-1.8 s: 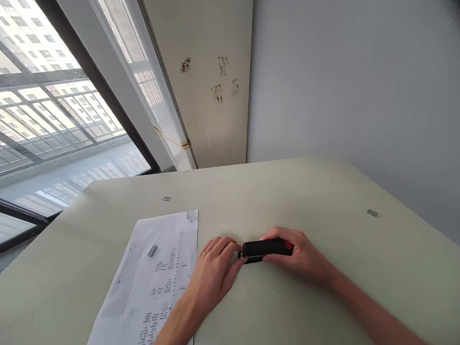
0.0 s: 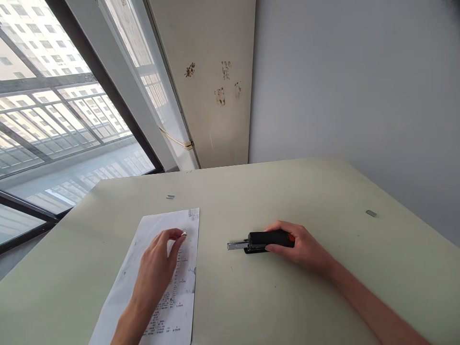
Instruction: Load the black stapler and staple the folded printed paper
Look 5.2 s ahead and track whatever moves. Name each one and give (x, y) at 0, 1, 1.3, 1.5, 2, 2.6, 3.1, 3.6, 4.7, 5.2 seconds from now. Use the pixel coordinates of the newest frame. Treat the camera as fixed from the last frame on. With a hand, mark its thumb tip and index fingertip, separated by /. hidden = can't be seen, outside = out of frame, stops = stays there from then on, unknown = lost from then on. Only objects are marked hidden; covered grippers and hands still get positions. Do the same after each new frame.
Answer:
black stapler with red button: (269, 241) (269, 239) (269, 239) (270, 239) (271, 242) (269, 252) (268, 263) (268, 264) (263, 261) (263, 260)
folded printed paper: (152, 278) (152, 278) (152, 278) (152, 278) (152, 278) (152, 278) (152, 278) (152, 278) (163, 279) (187, 295)
strip of staples: (183, 234) (240, 243) (236, 244) (236, 244) (240, 249) (245, 261) hidden hidden hidden hidden
left hand: (183, 238)/(182, 236) (236, 247)/(242, 245) (233, 248)/(235, 243) (229, 248)/(231, 245) (233, 252)/(235, 252) (244, 265)/(245, 265) (251, 274)/(244, 271) (250, 273)/(243, 272) (177, 218)/(170, 212) (195, 237)/(190, 232)
right hand: (266, 246)/(267, 240) (266, 246)/(266, 239) (267, 246)/(267, 239) (267, 246)/(267, 239) (268, 251)/(266, 242) (267, 262)/(265, 252) (267, 276)/(263, 265) (267, 278)/(263, 265) (262, 271)/(258, 260) (262, 271)/(259, 258)

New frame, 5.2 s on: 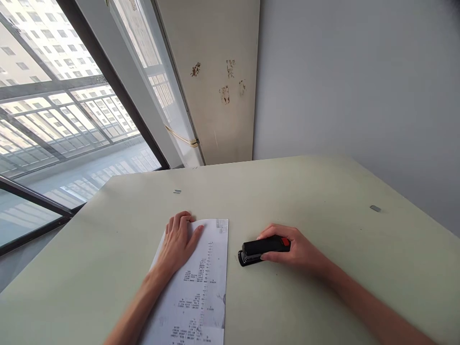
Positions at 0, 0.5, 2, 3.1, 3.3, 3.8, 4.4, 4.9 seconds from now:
black stapler with red button: (264, 248) (264, 249) (267, 248) (256, 251) (252, 254) stops
folded printed paper: (193, 279) (202, 296) (217, 300) (223, 309) stops
left hand: (200, 228)/(195, 223) (208, 243)/(204, 238) (217, 249)/(207, 242) (214, 277)/(213, 247) stops
right hand: (263, 258)/(260, 247) (262, 258)/(260, 247) (262, 257)/(260, 247) (242, 222)/(239, 214) (229, 222)/(231, 214) (226, 225)/(233, 219) stops

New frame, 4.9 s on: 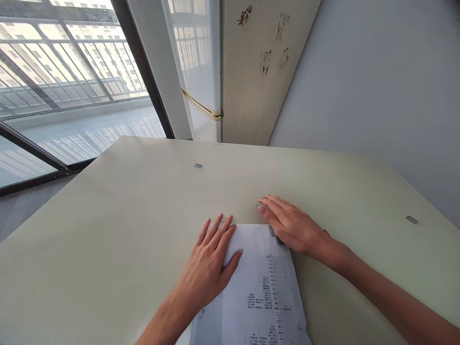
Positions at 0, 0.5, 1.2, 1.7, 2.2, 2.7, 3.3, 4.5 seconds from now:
black stapler with red button: (282, 241) (282, 241) (325, 234) (283, 242) (283, 241) (285, 240) (283, 241) (326, 234)

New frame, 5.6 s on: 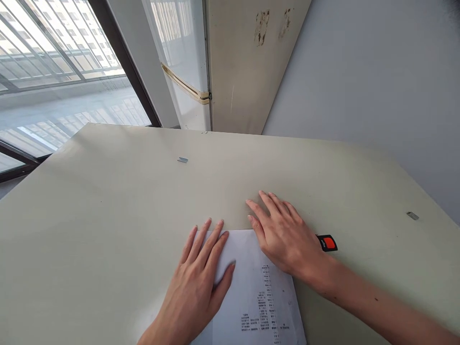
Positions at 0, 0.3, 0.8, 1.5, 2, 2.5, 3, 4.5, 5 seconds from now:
black stapler with red button: (322, 243) (320, 241) (321, 238) (302, 246) (302, 246) (301, 242) (300, 239) (275, 220) (276, 219)
folded printed paper: (246, 299) (246, 299) (246, 299) (224, 315) (225, 311) (309, 286) (365, 230) (384, 229) (384, 229)
left hand: (231, 266)/(233, 233) (230, 266)/(232, 234) (231, 268)/(233, 238) (207, 296)/(209, 258) (203, 297)/(207, 261) (194, 258)/(200, 235) (283, 234)/(277, 215) (260, 225)/(256, 224) (262, 225)/(258, 223)
right hand: (253, 218)/(250, 202) (251, 219)/(248, 200) (257, 213)/(249, 202) (311, 344)/(290, 320) (293, 329)/(266, 300) (431, 335)/(377, 287) (376, 245)/(364, 224) (313, 213)/(293, 212) (313, 213)/(293, 214)

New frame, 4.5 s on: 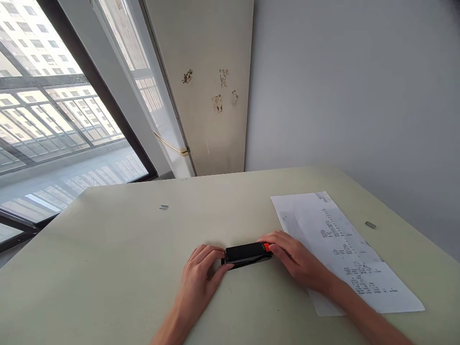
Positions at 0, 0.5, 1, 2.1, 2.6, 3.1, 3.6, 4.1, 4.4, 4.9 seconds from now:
black stapler with red button: (247, 255) (247, 254) (247, 254) (248, 253) (247, 254) (248, 255) (247, 257) (248, 260) (248, 264) (244, 282)
left hand: (229, 263)/(228, 262) (231, 263)/(229, 261) (230, 264)/(229, 262) (231, 263)/(230, 262) (231, 263)/(229, 262) (207, 252)/(214, 237) (187, 243)/(209, 239) (197, 242)/(217, 243) (198, 241)/(218, 246) (200, 244)/(217, 242)
right hand: (271, 244)/(257, 245) (271, 244)/(258, 247) (272, 243)/(259, 246) (271, 239)/(264, 252) (271, 241)/(264, 252) (271, 242)/(264, 253) (270, 243)/(263, 254) (260, 263)/(257, 252) (259, 270)/(257, 260) (258, 280)/(252, 278)

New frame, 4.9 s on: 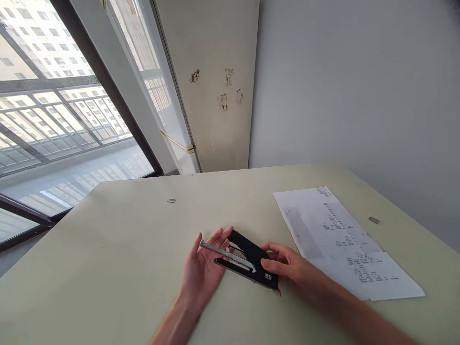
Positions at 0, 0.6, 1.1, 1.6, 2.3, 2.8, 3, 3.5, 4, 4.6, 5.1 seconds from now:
black stapler with red button: (248, 261) (254, 243) (256, 231) (254, 235) (255, 233) (255, 233) (255, 233) (255, 233) (255, 233) (251, 235) (235, 241)
strip of staples: (220, 254) (220, 257) (221, 259) (223, 259) (238, 269) (246, 283) (246, 290) (289, 216) (296, 217) stops
left hand: (206, 233)/(222, 231) (211, 237)/(222, 233) (216, 238)/(223, 238) (222, 245)/(224, 243) (226, 240)/(247, 245) (233, 245)/(260, 257) (233, 245)/(261, 259) (224, 245)/(240, 254) (221, 243)/(212, 227) (232, 254)/(224, 231) (228, 249)/(217, 227)
right hand: (260, 263)/(255, 263) (270, 244)/(256, 241) (269, 241)/(268, 230) (267, 246)/(264, 234) (262, 269)/(253, 250) (253, 282)/(246, 273) (252, 284)/(242, 281) (294, 223)/(291, 214) (294, 222)/(291, 216) (271, 254)/(261, 233) (269, 260)/(253, 234)

